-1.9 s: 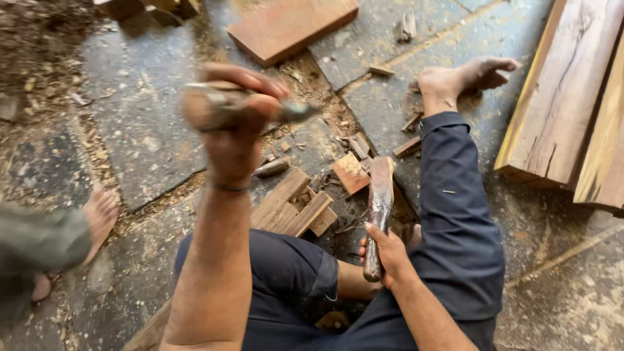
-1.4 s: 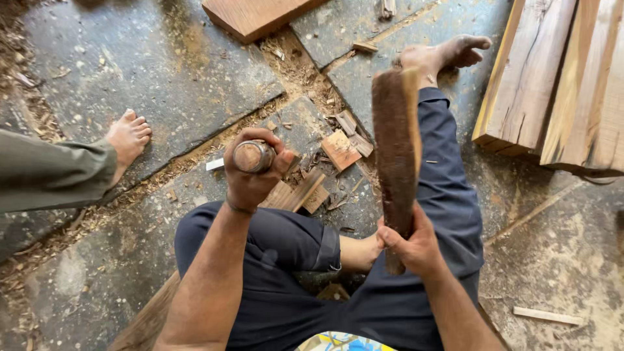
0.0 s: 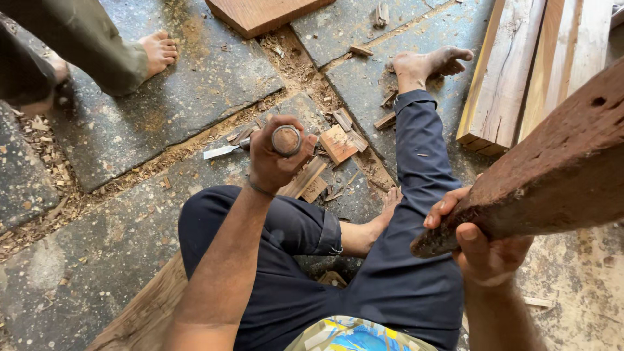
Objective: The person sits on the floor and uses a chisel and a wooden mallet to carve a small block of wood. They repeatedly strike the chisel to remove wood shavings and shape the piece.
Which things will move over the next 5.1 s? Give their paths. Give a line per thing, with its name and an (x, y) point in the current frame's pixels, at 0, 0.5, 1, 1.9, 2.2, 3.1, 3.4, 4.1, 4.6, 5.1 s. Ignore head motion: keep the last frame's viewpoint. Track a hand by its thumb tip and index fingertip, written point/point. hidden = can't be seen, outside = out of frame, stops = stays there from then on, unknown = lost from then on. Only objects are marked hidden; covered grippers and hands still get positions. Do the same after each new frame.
wooden club mallet: (541, 171) (393, 173) (350, 121) (287, 96) (283, 151) (401, 131) (302, 147) (279, 110) (288, 104) (181, 72)
left hand: (312, 137)/(301, 130) (324, 141)/(312, 125) (313, 129)/(304, 120) (309, 136)/(297, 124) (311, 139)/(300, 133) (311, 138)/(299, 134) (323, 149)/(310, 131) (305, 120)/(295, 110) (288, 129)/(279, 119) (282, 125)/(274, 121)
right hand: (468, 228)/(496, 193) (408, 224)/(423, 200) (381, 190)/(403, 129) (324, 170)/(336, 93) (315, 186)/(311, 124) (404, 217)/(466, 160) (341, 213)/(345, 146) (317, 178)/(311, 109) (350, 213)/(386, 130) (305, 187)/(315, 111)

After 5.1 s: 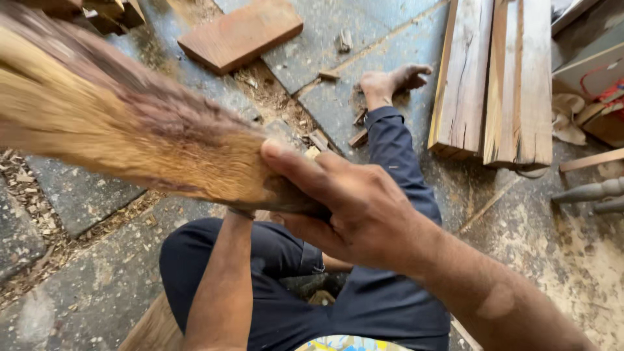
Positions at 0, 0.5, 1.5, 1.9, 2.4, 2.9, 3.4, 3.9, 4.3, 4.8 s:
wooden club mallet: (146, 132) (159, 146) (216, 143) (229, 138) (323, 113) (195, 176) (242, 172) (282, 185) (365, 230) (298, 80)
wide chisel with dark handle and teal neck: hidden hidden hidden hidden (237, 175) hidden hidden hidden (274, 176) (227, 178)
left hand: (267, 156)/(260, 152) (267, 159)/(262, 157) (269, 156)/(266, 158) (270, 151)/(268, 155) (252, 171)/(242, 166) (271, 184)/(263, 176) (266, 172)/(258, 163) (285, 160)/(280, 152) (291, 173)/(287, 174) (252, 164)/(243, 165)
right hand: (282, 219)/(276, 149) (277, 218)/(258, 171) (303, 223)/(306, 152) (291, 202)/(277, 142) (351, 216)/(393, 150) (295, 251)/(284, 189) (289, 230)/(275, 181) (325, 230)/(326, 185) (360, 241)/(375, 216) (308, 169)/(333, 80)

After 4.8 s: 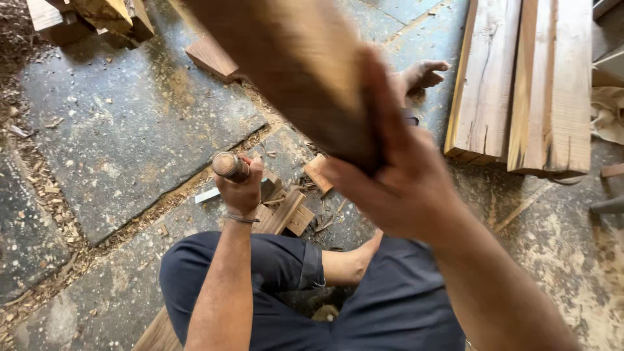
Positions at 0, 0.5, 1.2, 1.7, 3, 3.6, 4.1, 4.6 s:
wooden club mallet: (297, 73) (197, 114) (353, 207) (353, 202) (358, 204) (370, 205) (414, 179) (336, 226)
wide chisel with dark handle and teal neck: (236, 170) (221, 166) (208, 163) (214, 194) stops
narrow chisel with pale-topped wooden handle: (210, 194) (210, 194) (210, 194) (305, 139) hidden (161, 270) (185, 268) (205, 302)
left hand: (262, 155)/(253, 155) (269, 168)/(258, 153) (217, 176)/(199, 159) (276, 168)/(261, 176) (280, 173)/(270, 168) (314, 179)/(304, 180) (321, 200)/(317, 196) (330, 227)/(328, 200)
right hand: (310, 168)/(335, 72) (296, 202)/(297, 134) (349, 212)/(357, 197) (348, 204)/(355, 193) (351, 213)/(358, 200) (362, 217)/(368, 206) (401, 229)/(415, 189) (358, 262)/(365, 203)

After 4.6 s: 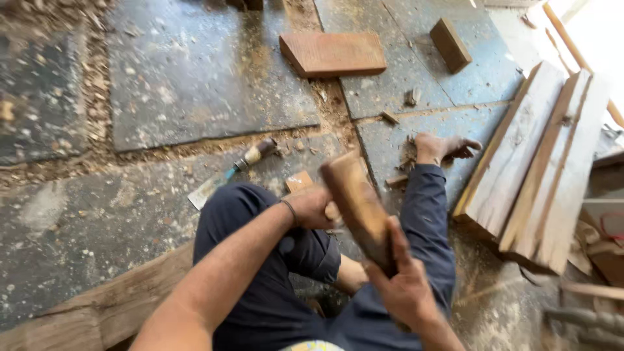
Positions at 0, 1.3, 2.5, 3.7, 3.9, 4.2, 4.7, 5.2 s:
wooden club mallet: (361, 216) (408, 248) (374, 230) (383, 242) (379, 246) (377, 236) (365, 241) (358, 250)
wide chisel with dark handle and teal neck: (239, 166) (239, 166) (239, 166) (239, 166) (239, 166) (245, 148) (256, 120) (391, 145)
narrow chisel with pale-topped wooden handle: (331, 210) (337, 159) (340, 190) (349, 140) (325, 129) (310, 139) stops
left hand: (342, 219)/(349, 196) (347, 178)/(340, 169) (345, 197)/(345, 185) (339, 151)/(337, 135) (313, 142)/(318, 114) (278, 134)/(272, 109) (241, 136)/(226, 116) (332, 144)/(331, 124)
right hand: (367, 255)/(397, 206) (399, 270)/(424, 245) (372, 262)/(388, 235) (379, 245)/(375, 248) (378, 244)/(372, 248) (374, 241)/(369, 246) (364, 241)/(371, 231) (356, 252)/(363, 237)

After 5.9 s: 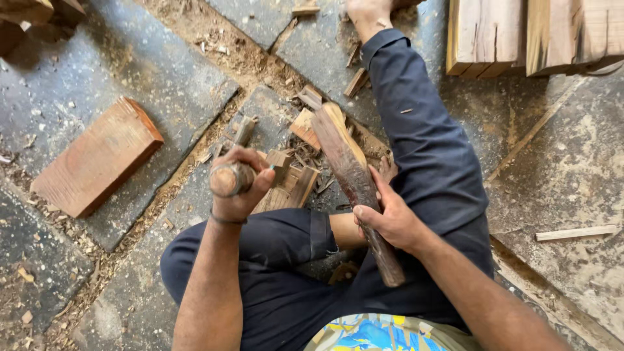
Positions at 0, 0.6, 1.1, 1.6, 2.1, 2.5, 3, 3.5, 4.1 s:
wooden club mallet: (353, 185) (138, 221) (206, 193) (167, 214) (162, 184) (212, 169) (151, 234) (231, 160) (234, 143)
wide chisel with dark handle and teal neck: (244, 177) (256, 172) (253, 177) (249, 182) (246, 178) (244, 175) (242, 172) hidden hidden
left hand: (271, 167)/(260, 162) (282, 178)/(269, 168) (280, 180)/(268, 171) (280, 171)/(269, 161) (272, 168)/(263, 159) (275, 162)/(267, 154) (264, 170)/(259, 161) (274, 159)/(270, 151) (280, 162)/(276, 155)
right hand: (358, 200)/(366, 150) (263, 250)/(207, 168) (281, 232)/(233, 175) (271, 235)/(224, 180) (274, 224)/(238, 170) (281, 219)/(246, 166) (284, 249)/(256, 169) (310, 217)/(289, 152) (316, 200)/(287, 138)

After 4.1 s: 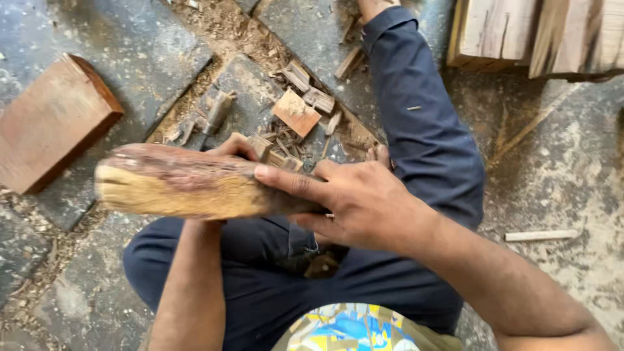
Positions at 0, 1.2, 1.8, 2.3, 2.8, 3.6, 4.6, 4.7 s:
wooden club mallet: (200, 183) (351, 129) (340, 144) (336, 144) (338, 144) (213, 211) (199, 220) (189, 210)
wide chisel with dark handle and teal neck: hidden (195, 126) (192, 164) stops
narrow chisel with pale-topped wooden handle: (215, 117) (215, 117) (231, 107) (188, 138) (214, 183) hidden hidden hidden
left hand: (255, 185)/(252, 175) (209, 120)/(178, 104) (234, 122)/(227, 94) (222, 153)/(205, 136) (260, 178)/(251, 175) (286, 211)/(278, 191) (265, 207)/(258, 191) (257, 202)/(250, 184)
right hand: (294, 242)/(263, 180) (343, 139)/(351, 121) (334, 152)/(341, 135) (331, 155)/(334, 141) (339, 179)/(345, 149) (300, 261)/(265, 204) (278, 249)/(225, 210) (279, 244)/(231, 200)

